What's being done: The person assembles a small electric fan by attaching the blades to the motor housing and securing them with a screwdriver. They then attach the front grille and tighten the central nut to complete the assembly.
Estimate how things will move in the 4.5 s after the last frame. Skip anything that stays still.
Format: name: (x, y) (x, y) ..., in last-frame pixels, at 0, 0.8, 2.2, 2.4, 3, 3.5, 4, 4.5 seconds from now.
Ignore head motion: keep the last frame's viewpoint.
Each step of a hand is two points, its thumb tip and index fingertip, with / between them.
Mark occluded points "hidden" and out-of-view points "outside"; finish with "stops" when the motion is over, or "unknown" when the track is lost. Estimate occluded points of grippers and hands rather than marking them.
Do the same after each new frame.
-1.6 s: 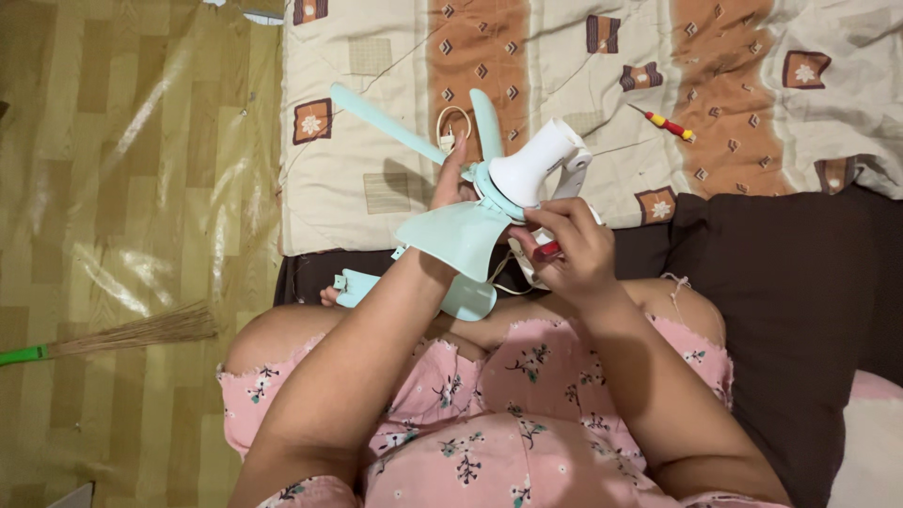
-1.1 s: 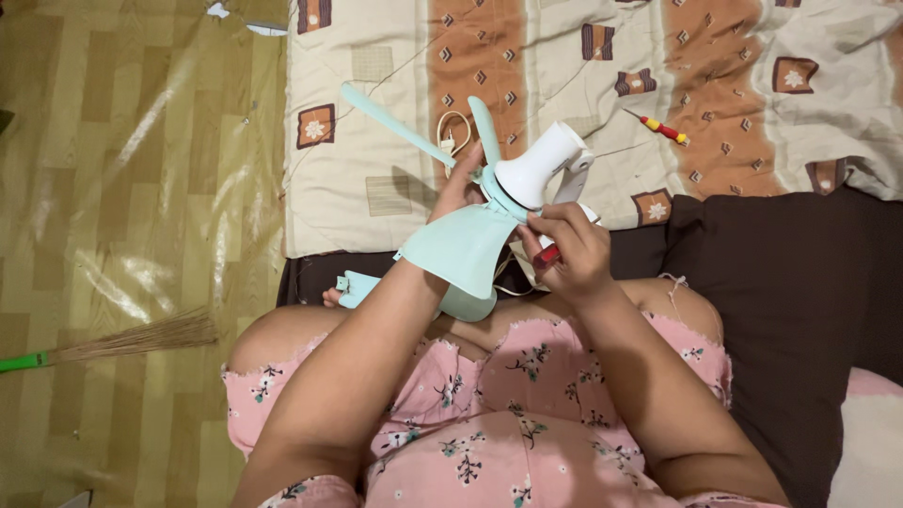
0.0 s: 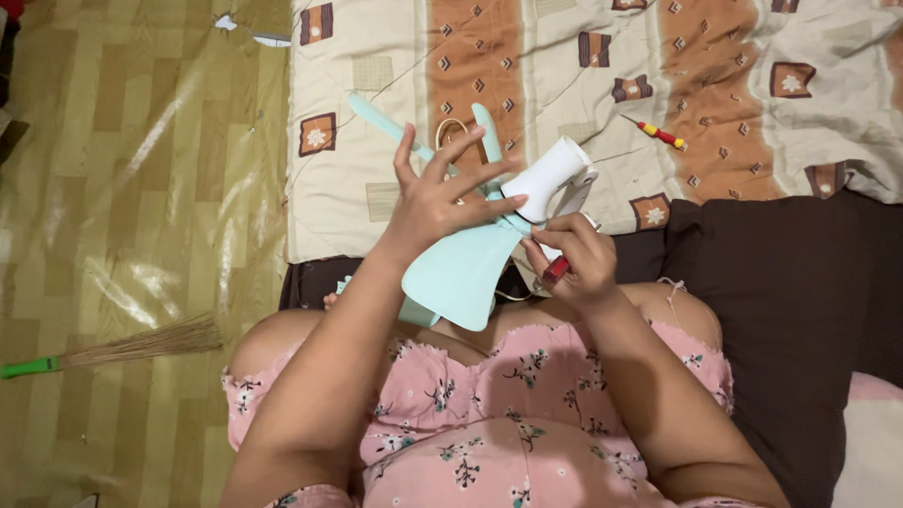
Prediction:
white clip fan with mint blades: (519, 202) (513, 191) (520, 193) (521, 192) (525, 195) (522, 196) (512, 186) (510, 179)
long screwdriver with dark red handle: (555, 270) (595, 244) (602, 225) (592, 235) (582, 239) (574, 240) (566, 242) (541, 258)
left hand: (500, 207)/(529, 200) (499, 220)/(504, 219) (506, 223)/(511, 220) (507, 220)/(511, 220) (506, 222)/(518, 225) (509, 225)/(518, 228) (499, 216)/(508, 218) (504, 221)/(508, 210)
right hand: (524, 238)/(539, 232) (556, 229)/(551, 214) (550, 218)/(558, 211) (545, 225)/(550, 217) (543, 226)/(546, 214) (541, 229)/(540, 217) (532, 232)/(528, 212) (521, 228)/(522, 206)

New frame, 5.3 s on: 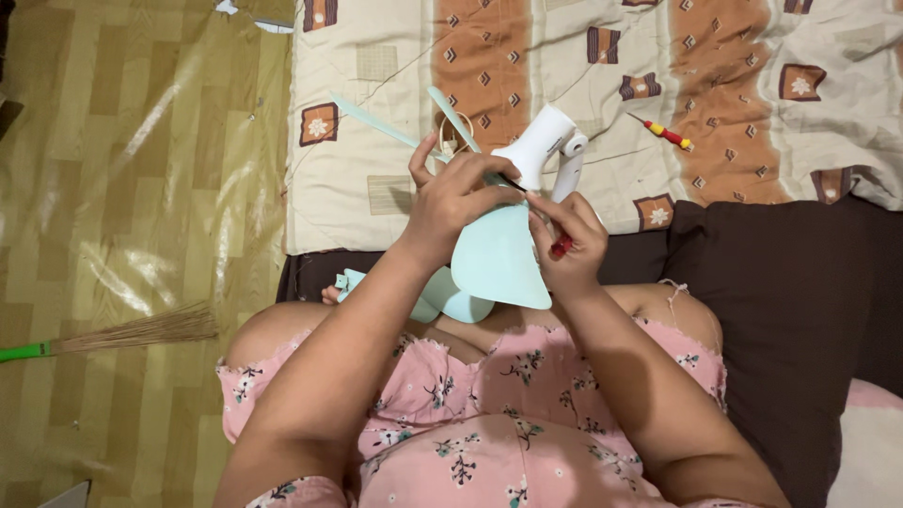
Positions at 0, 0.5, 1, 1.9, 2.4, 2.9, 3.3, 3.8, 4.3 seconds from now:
white clip fan with mint blades: (519, 169) (520, 170) (519, 175) (523, 176) (526, 181) (537, 191) (540, 197) (548, 205) (549, 204)
long screwdriver with dark red handle: (560, 247) (569, 242) (571, 247) (579, 253) (693, 197) (650, 223) (664, 225) (665, 235) (663, 234)
left hand: (510, 209)/(514, 200) (513, 211)/(516, 201) (510, 213)/(513, 200) (509, 213)/(516, 201) (511, 221)/(516, 210) (517, 226)/(524, 218) (515, 232)/(527, 229) (527, 233)/(531, 236) (525, 230)/(531, 236)
right hand: (527, 215)/(534, 195) (527, 218)/(536, 196) (527, 217)/(538, 200) (546, 215)/(552, 196) (706, 193)/(709, 189) (666, 241)/(678, 223) (682, 244)/(701, 218) (683, 250)/(697, 231) (680, 249)/(701, 235)

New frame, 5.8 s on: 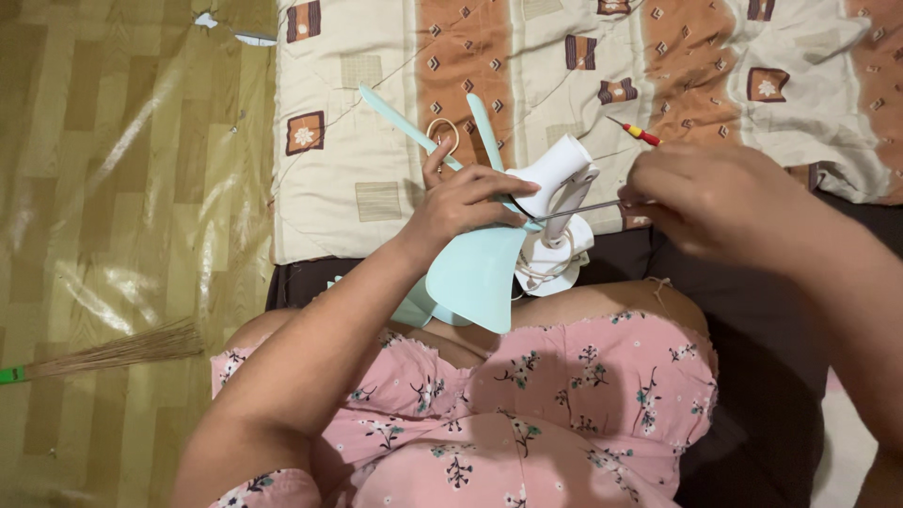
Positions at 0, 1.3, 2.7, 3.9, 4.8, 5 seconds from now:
white clip fan with mint blades: (526, 195) (534, 197) (534, 198) (532, 199) (543, 203) (542, 200)
long screwdriver with dark red handle: (615, 203) (618, 186) (608, 197) (586, 202) (607, 211) (617, 220)
right hand: (648, 209)/(651, 193) (632, 199)/(646, 162) (625, 200)/(646, 171) (624, 196)/(613, 181) (652, 217)/(630, 196) (622, 221)/(634, 223)

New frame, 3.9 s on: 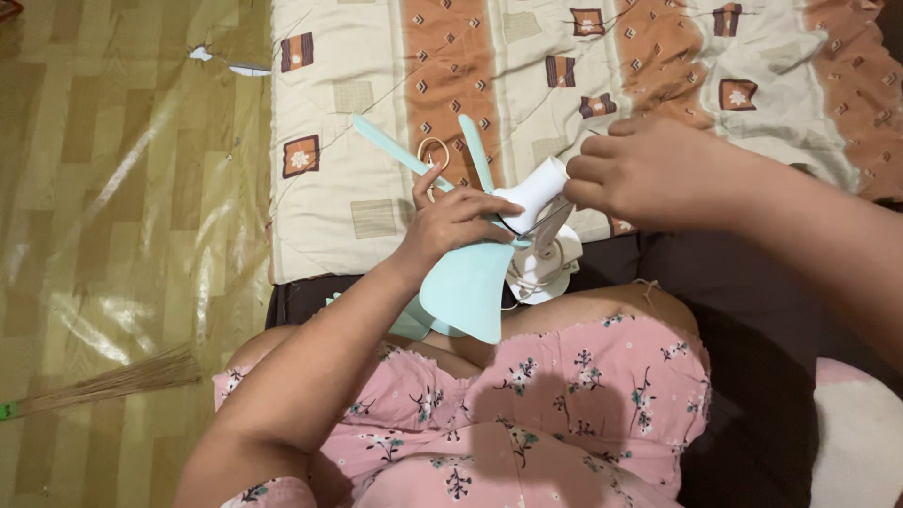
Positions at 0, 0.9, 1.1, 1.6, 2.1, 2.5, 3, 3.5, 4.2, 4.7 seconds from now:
white clip fan with mint blades: (514, 212) (524, 215) (524, 212) (528, 218) (540, 231) (540, 229) (545, 230) (546, 244) stops
long screwdriver with dark red handle: (564, 212) (586, 220) (597, 228) (585, 233) (586, 240) (598, 251) (597, 251) (602, 279) (589, 266) (602, 272)
left hand: (497, 245)/(502, 245) (502, 249)/(511, 246) (504, 243)/(514, 244) (509, 253)/(516, 254) (519, 262)/(526, 263) (522, 256)/(527, 260) (524, 261)/(534, 261) (541, 274)/(557, 273) (529, 270)/(540, 273) (524, 272)/(536, 274)
right hand: (599, 204)/(588, 191) (629, 224)/(607, 205) (601, 229)/(613, 231) (624, 234)/(613, 213) (628, 245)/(600, 232) (609, 257)/(621, 253) (632, 269)/(620, 252) (608, 284)/(625, 288) (640, 276)/(600, 251) (604, 274)/(603, 290)

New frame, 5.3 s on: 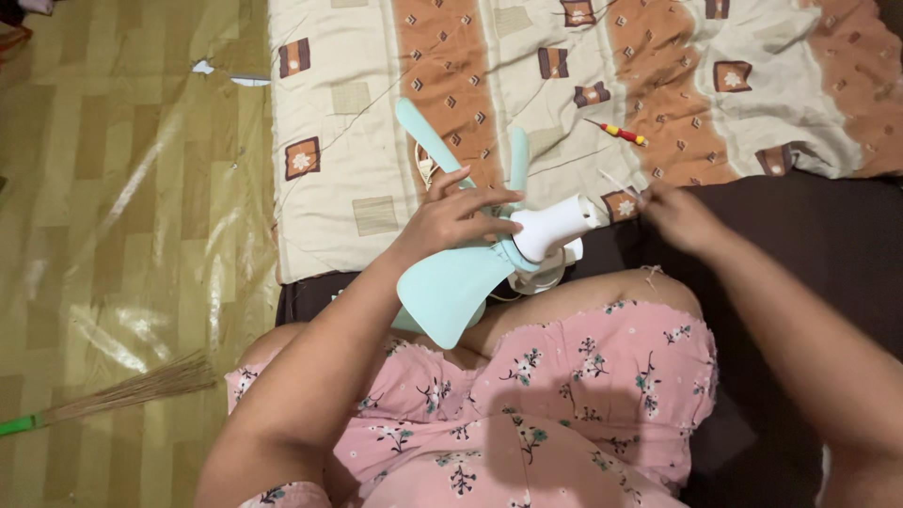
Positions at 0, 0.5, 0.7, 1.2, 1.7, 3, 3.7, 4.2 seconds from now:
white clip fan with mint blades: (525, 237) (510, 232) (503, 214) (488, 156) (530, 160) (493, 158) stops
mint fan blade: (443, 312) (443, 312) (443, 312) (443, 312) (443, 312) (419, 193) (445, 169) (447, 173)
left hand: (498, 241)/(515, 230) (483, 235)/(495, 198) (482, 213)/(477, 158) (470, 241)/(457, 179) (452, 268)/(434, 243) (411, 169)/(415, 166) (444, 163)/(445, 164) (454, 162)/(456, 160)
right hand: (634, 205)/(638, 210) (568, 225)/(552, 192) (551, 200)/(546, 177) (541, 166)/(541, 150) (615, 173)/(594, 148) (548, 130)/(512, 137) (528, 157)/(514, 141) (500, 188)/(503, 167)

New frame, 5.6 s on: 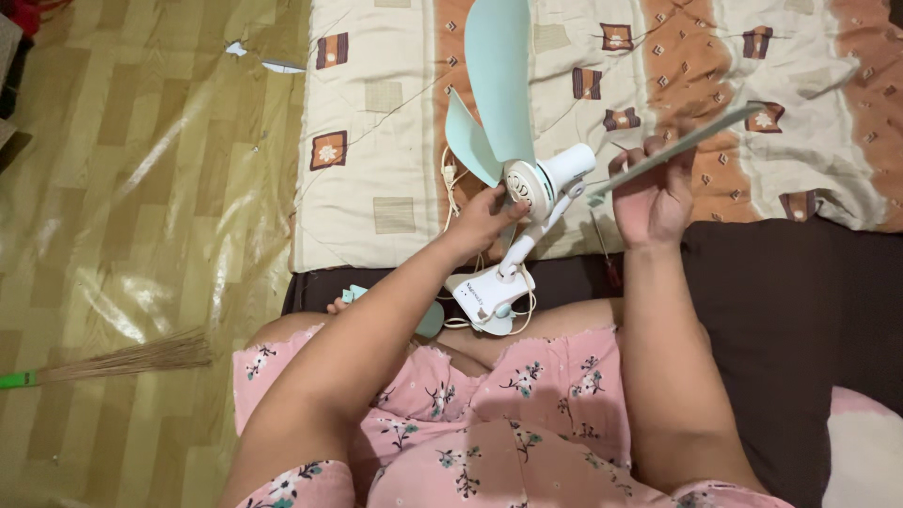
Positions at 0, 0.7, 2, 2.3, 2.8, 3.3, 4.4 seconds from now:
white clip fan with mint blades: (532, 189) (538, 204) (537, 202) (535, 201) (527, 196) (523, 195) (513, 177)
mint fan blade: (674, 148) (689, 178) (680, 181) (678, 182) (664, 189) (658, 184) (625, 145)
left hand: (525, 207)/(522, 195) (537, 223)/(522, 191) (537, 221)/(529, 195) (536, 219)/(531, 198) (532, 214)/(519, 187) (528, 213)/(516, 190) (498, 190)/(497, 177)
right hand: (680, 156)/(687, 124) (677, 172)/(682, 126) (699, 175)/(664, 158) (699, 178)/(666, 161) (688, 183)/(648, 161) (675, 182)/(624, 173) (593, 163)/(594, 164)

